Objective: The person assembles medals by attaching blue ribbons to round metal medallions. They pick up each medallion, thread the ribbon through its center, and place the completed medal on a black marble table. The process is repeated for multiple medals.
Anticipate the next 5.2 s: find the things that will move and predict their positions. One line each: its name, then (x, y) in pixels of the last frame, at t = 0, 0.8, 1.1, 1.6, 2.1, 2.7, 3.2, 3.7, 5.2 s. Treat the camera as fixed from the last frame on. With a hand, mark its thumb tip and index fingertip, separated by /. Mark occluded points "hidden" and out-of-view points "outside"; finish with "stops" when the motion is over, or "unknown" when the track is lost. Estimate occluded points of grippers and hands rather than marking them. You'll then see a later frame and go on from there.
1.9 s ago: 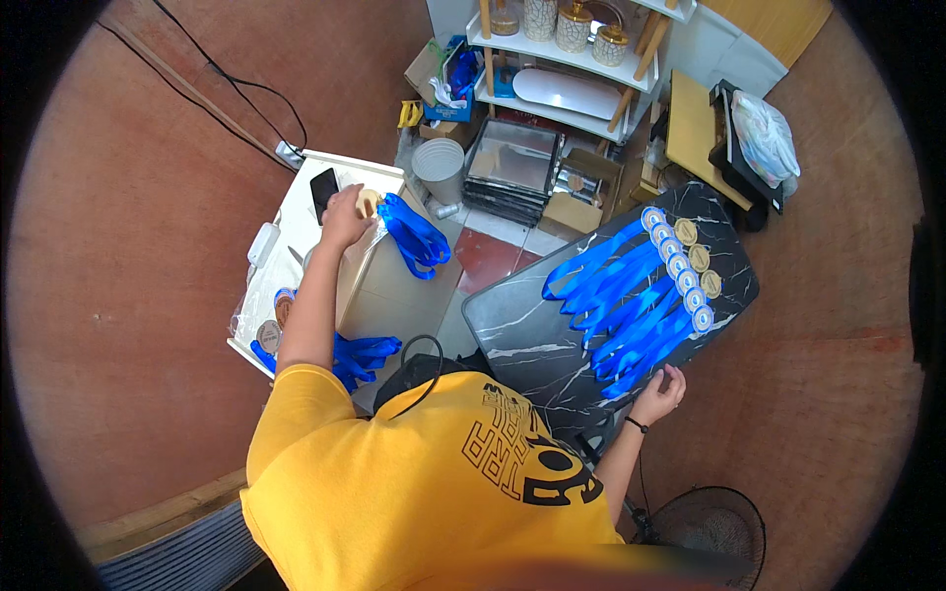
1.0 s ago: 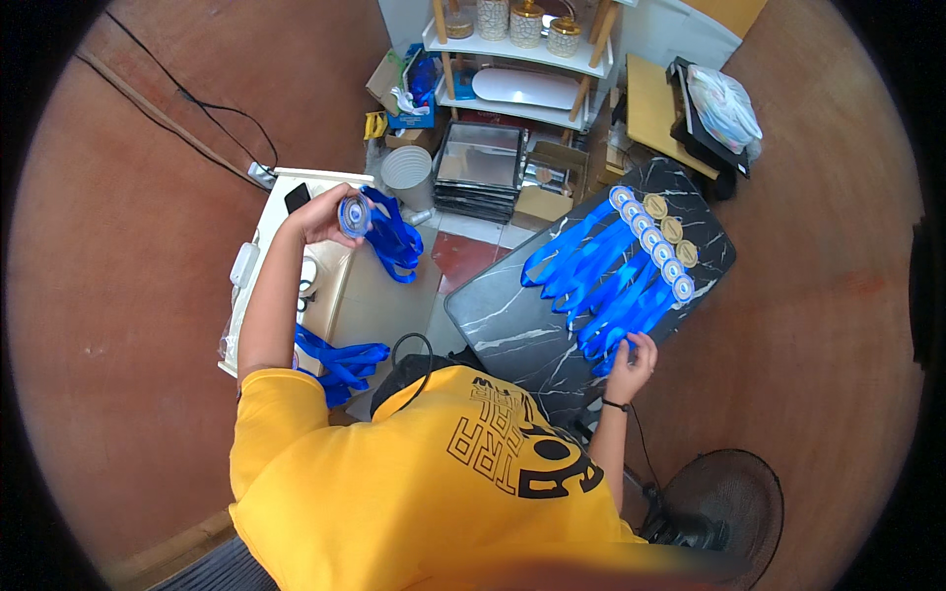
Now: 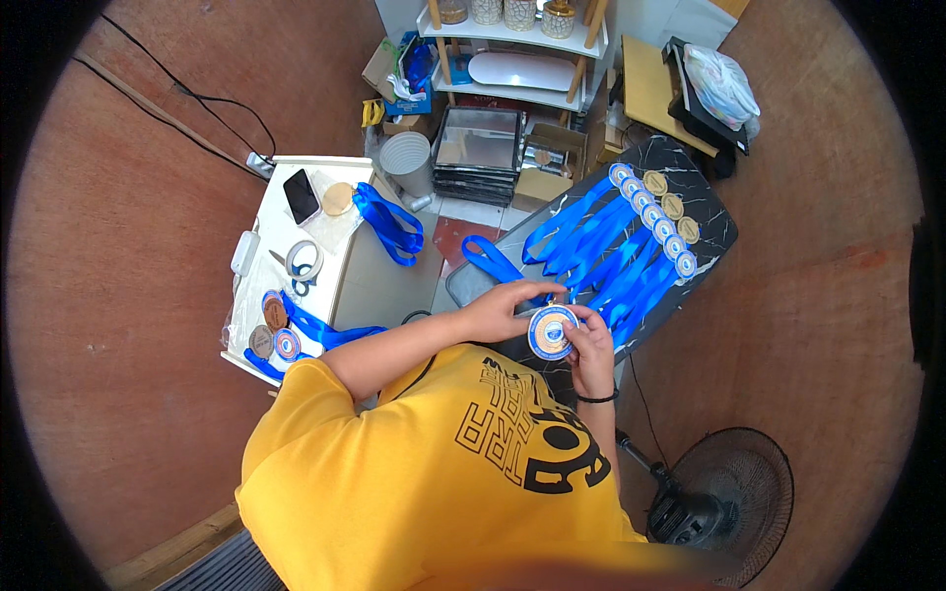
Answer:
round medal with blue ribbon: (551, 332) (627, 266) (619, 226) (607, 197) (604, 199) (601, 204) (607, 197) stops
round medal with blue ribbon: (337, 198) (337, 198) (337, 198) (337, 198) (337, 198) (337, 198) (341, 201) (337, 198) (612, 255)
left hand: (533, 318)/(558, 286) (554, 320)/(556, 326) (544, 291)/(542, 302) (542, 247)/(540, 260) (535, 258)/(532, 270) (498, 258)/(491, 253) (349, 222)/(347, 190) (334, 213)/(341, 188) (560, 276)/(567, 269)
right hand: (568, 323)/(568, 308) (633, 276)/(643, 269) (620, 236)/(629, 232) (609, 211)/(616, 205) (608, 211)/(615, 208) (614, 210)/(629, 212) (624, 221)/(635, 220) (595, 241)/(606, 234) (624, 266)/(624, 253)

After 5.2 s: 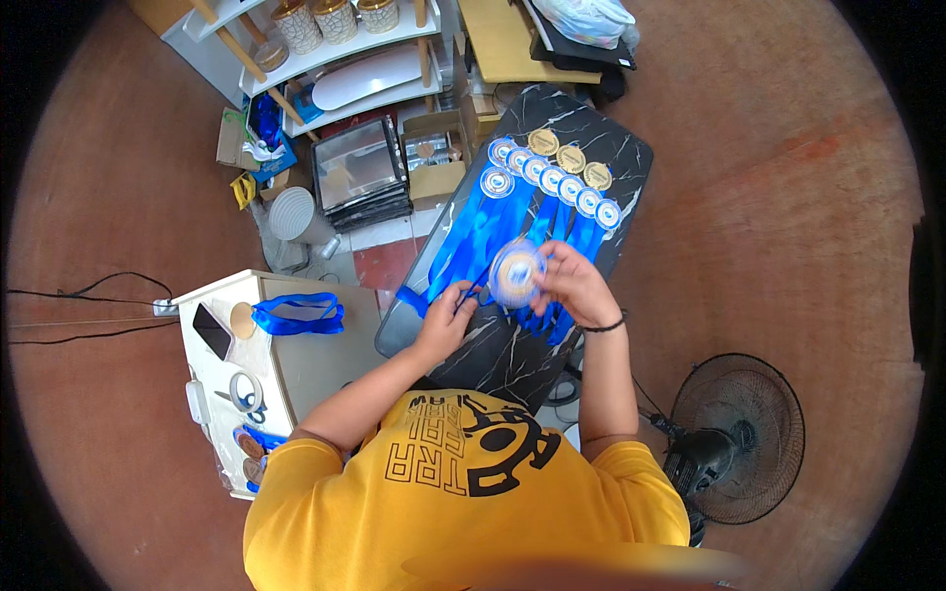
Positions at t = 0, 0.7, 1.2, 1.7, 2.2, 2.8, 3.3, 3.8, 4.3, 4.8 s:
round medal with blue ribbon: (516, 275) (529, 201) (530, 200) (529, 201) hidden hidden hidden (530, 202) stops
left hand: (475, 304)/(480, 292) (497, 292)/(503, 305) (500, 290)/(506, 302) (499, 292)/(505, 305) (496, 301)/(497, 318) (501, 304)/(502, 323) (499, 303)/(501, 324) (491, 323)/(476, 332) (510, 233)/(509, 200) (512, 232)/(504, 200)
right hand: (534, 278)/(529, 262) (535, 212)/(543, 202) (535, 211)/(543, 201) (538, 212)/(547, 203) (501, 189)/(519, 184) (513, 187)/(521, 186) (517, 187)/(524, 188) (537, 221)/(543, 212) (522, 224)/(530, 207) (523, 223)/(530, 206)

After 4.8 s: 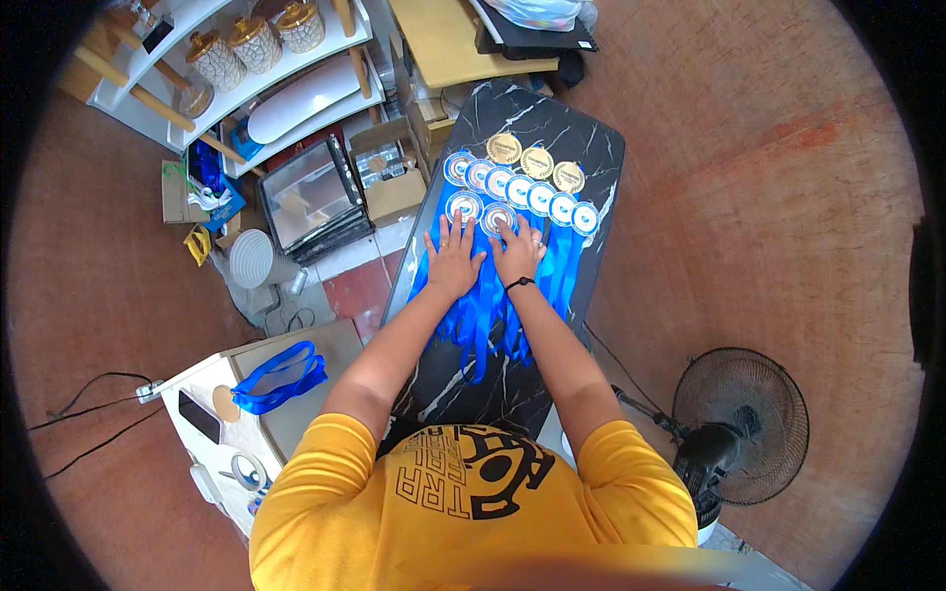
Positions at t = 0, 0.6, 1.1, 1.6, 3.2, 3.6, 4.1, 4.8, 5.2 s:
round medal with blue ribbon: (226, 402) (226, 402) (226, 402) (228, 400) (449, 408) (503, 434) (538, 253) (523, 226) (522, 228)
left hand: (483, 256)/(469, 221) (469, 382)/(475, 366) (456, 388)/(455, 364) (255, 395)/(225, 387) (416, 410)/(435, 394) (474, 429)/(484, 395) (506, 349)/(511, 362) (506, 335)/(511, 348) (504, 340)/(509, 353)
right hand: (494, 242)/(499, 222) (529, 324)/(532, 312) (537, 337)/(541, 325) (533, 332)/(536, 319) (465, 412)/(452, 384) (523, 430)/(508, 405) (543, 262)/(552, 247) (530, 236)/(537, 225) (530, 233)/(537, 227)

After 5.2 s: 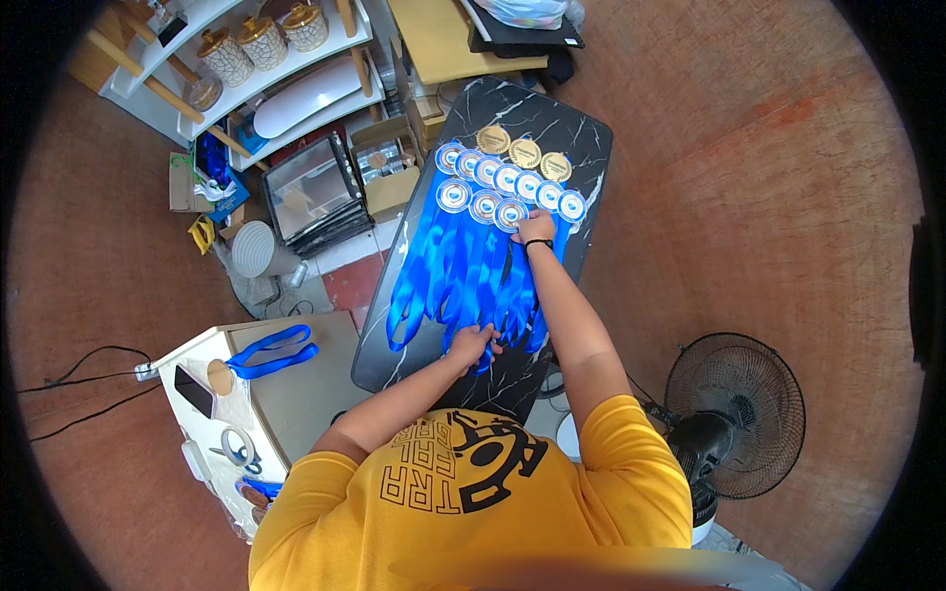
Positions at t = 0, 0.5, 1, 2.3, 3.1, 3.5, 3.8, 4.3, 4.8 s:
left hand: (492, 325)/(498, 338) (491, 315)/(471, 313) (480, 213)/(487, 191) (457, 213)/(451, 175) (461, 216)/(457, 172) (472, 227)/(473, 196) (480, 224)/(484, 204) unknown
right hand: (520, 222)/(527, 216) (526, 219)/(528, 217) (541, 229)/(543, 226) (476, 218)/(492, 194) (473, 213)/(491, 196) (484, 228)/(502, 210) (498, 235)/(517, 217) stops

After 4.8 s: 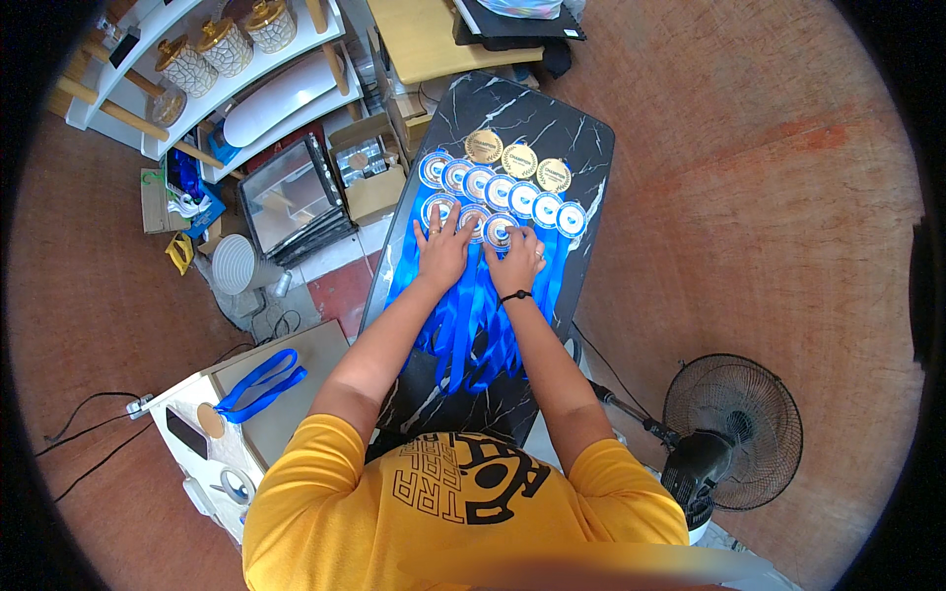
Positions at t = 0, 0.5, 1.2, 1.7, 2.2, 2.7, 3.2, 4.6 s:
left hand: (466, 239)/(477, 218) (461, 290)/(458, 255) (440, 386)/(432, 375) (440, 402)/(426, 389) (488, 302)/(488, 273) (499, 248)/(504, 206) (502, 253)/(508, 205) (479, 288)/(467, 278)
right hand: (487, 249)/(508, 232) (519, 266)/(527, 257) (473, 390)/(480, 381) (463, 398)/(464, 386) (513, 292)/(522, 286) (506, 277)/(522, 266) (514, 277)/(521, 267) (481, 321)/(491, 306)

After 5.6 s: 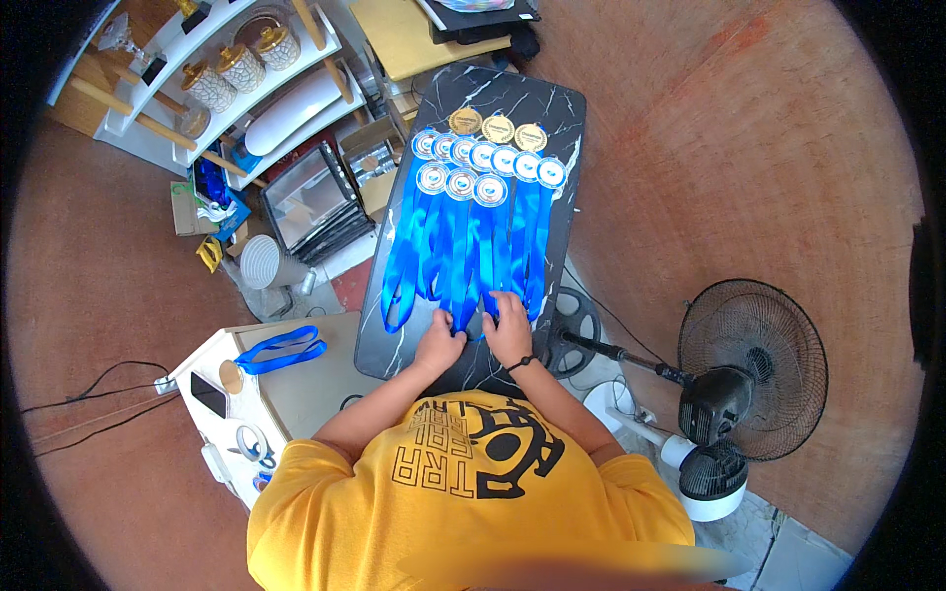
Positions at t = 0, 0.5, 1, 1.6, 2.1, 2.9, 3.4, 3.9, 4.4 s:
round medal with blue ribbon: (231, 377) (231, 377) (231, 377) (231, 377) (233, 369) (227, 380) (452, 388) (506, 379) (521, 374)
left hand: (457, 333)/(447, 320) (459, 352)/(455, 319) (224, 373)/(201, 375) (235, 394)/(217, 394) (253, 366)/(226, 354) (213, 356)/(228, 356) (430, 350)/(463, 353) (365, 293)/(377, 283) (313, 297)/(278, 291)
right hand: (489, 315)/(494, 295) (504, 338)/(507, 320) (524, 345)/(529, 327) (538, 337)/(541, 321) (546, 326)/(551, 313) (534, 344)/(537, 333) (462, 370)/(458, 357) (516, 372)/(509, 339) (541, 365)/(539, 342)

